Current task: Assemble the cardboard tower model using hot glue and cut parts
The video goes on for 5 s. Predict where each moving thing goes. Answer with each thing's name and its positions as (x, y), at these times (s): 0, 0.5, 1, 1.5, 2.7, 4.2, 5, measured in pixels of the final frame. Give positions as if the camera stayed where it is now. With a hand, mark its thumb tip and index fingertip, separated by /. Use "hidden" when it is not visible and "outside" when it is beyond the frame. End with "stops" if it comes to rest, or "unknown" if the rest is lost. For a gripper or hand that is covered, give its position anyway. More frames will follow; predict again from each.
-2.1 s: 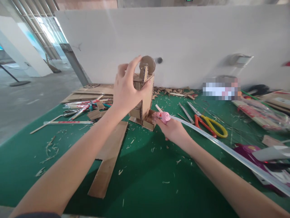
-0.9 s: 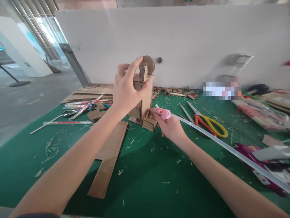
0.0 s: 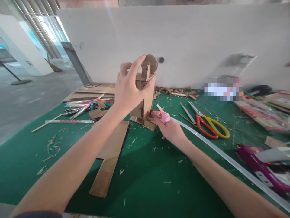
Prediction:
pink hot glue gun: (163, 117) (164, 115) (163, 117) (163, 117) (163, 116) (176, 103) (176, 105)
left hand: (151, 83)/(148, 57) (151, 83)/(147, 59) (150, 83)/(147, 58) (150, 83)/(148, 57) (152, 85)/(148, 60) (145, 87)/(140, 62) (149, 81)/(144, 69)
right hand: (155, 119)/(156, 118) (156, 116)/(158, 118) (155, 119)/(156, 118) (156, 118)/(156, 119) (155, 116)/(155, 119) (172, 106)/(181, 111) (159, 115)/(161, 119)

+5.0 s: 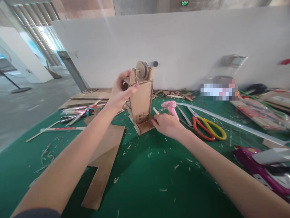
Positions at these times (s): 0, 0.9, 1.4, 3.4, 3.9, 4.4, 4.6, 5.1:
pink hot glue gun: (171, 107) (171, 107) (171, 107) (172, 104) (171, 113) (165, 114) stops
right hand: (153, 119)/(156, 123) (153, 120)/(155, 123) (153, 120)/(154, 123) (169, 109)/(168, 113) (166, 117)/(162, 116) (164, 118)/(155, 114) stops

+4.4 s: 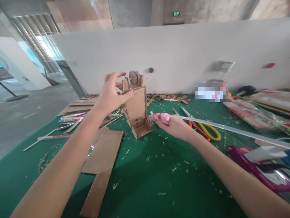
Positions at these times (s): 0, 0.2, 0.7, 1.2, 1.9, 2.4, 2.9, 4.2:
pink hot glue gun: (161, 118) (161, 118) (160, 118) (166, 115) (153, 122) stops
left hand: (135, 94)/(127, 74) (134, 95)/(130, 79) (133, 94)/(129, 81) (133, 95)/(129, 83) (136, 96)/(132, 92) stops
right hand: (160, 121)/(151, 118) (160, 122)/(151, 118) (159, 123)/(150, 118) (161, 119)/(163, 126) (148, 125)/(152, 136) (148, 124)/(153, 135) (150, 121)/(154, 129) (146, 124)/(157, 134)

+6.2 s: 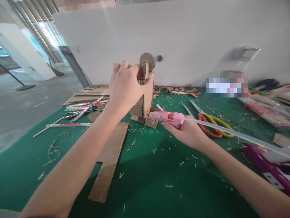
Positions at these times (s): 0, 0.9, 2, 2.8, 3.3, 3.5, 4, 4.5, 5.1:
cardboard tower model: (145, 94) (149, 89) (144, 92) stops
pink hot glue gun: (170, 117) (190, 104) (166, 125) (165, 125) (163, 127) (162, 128) (164, 124) (164, 122) (163, 126)
left hand: (153, 78)/(145, 80) (151, 72)/(149, 68) (155, 70)/(153, 64) (154, 71)/(149, 64) (154, 71)/(150, 66) (155, 71)/(150, 66) (154, 72)/(150, 65) (154, 71)/(151, 64) (152, 71)/(149, 66)
right hand: (164, 123)/(165, 127) (184, 108)/(181, 115) (164, 130)/(168, 132) (164, 130)/(165, 132) (163, 132)/(166, 136) (163, 133)/(166, 137) (163, 130)/(162, 132) (162, 127)/(159, 124) (163, 132)/(157, 129)

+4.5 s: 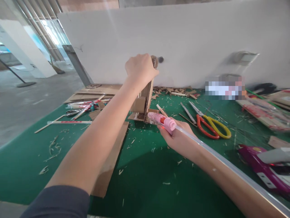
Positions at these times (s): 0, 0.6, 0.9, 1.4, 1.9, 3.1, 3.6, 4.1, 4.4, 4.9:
cardboard tower model: (145, 91) (144, 92) (144, 92) (144, 92) (144, 92) (147, 87) (151, 87) (154, 87) (156, 84) (152, 86)
pink hot glue gun: (164, 121) (162, 126) (166, 124) (172, 122) (175, 122) (203, 102) (191, 105) (173, 101) (174, 99) (173, 98)
left hand: (155, 73)/(153, 66) (153, 72)/(151, 67) (154, 73)/(152, 67) (153, 73)/(151, 66) (155, 72)/(153, 66) (154, 67)/(151, 65) (152, 71)/(150, 69) (154, 73)/(152, 69) (156, 71)/(156, 66) (153, 79)/(148, 64)
right hand: (162, 126)/(159, 123) (162, 131)/(157, 128) (166, 129)/(157, 125) (171, 128)/(170, 130) (173, 128)/(173, 130) (194, 111)/(198, 118) (184, 107)/(181, 109) (169, 104)/(167, 100) (171, 102)/(169, 102) (170, 102)/(173, 103)

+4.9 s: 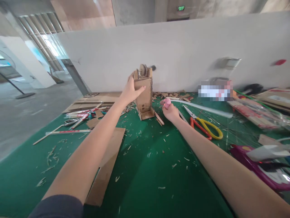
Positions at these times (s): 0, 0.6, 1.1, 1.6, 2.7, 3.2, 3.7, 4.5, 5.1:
L-shaped cardboard sheet: (110, 157) (110, 157) (110, 157) (110, 157) (111, 158) (134, 140) (147, 136) (141, 112) (142, 111)
red and yellow scissors: (200, 124) (200, 124) (200, 124) (200, 124) (200, 124) (200, 124) (200, 124) (198, 122) (219, 105)
left hand: (144, 87)/(139, 74) (137, 85)/(129, 76) unknown
right hand: (163, 107)/(167, 108) (166, 111)/(168, 111) (168, 109)/(172, 111) (172, 121)/(175, 120) (165, 130)/(166, 131) (181, 122)/(185, 122) (169, 112)/(174, 114) (201, 127)/(198, 126) (206, 102)/(214, 108)

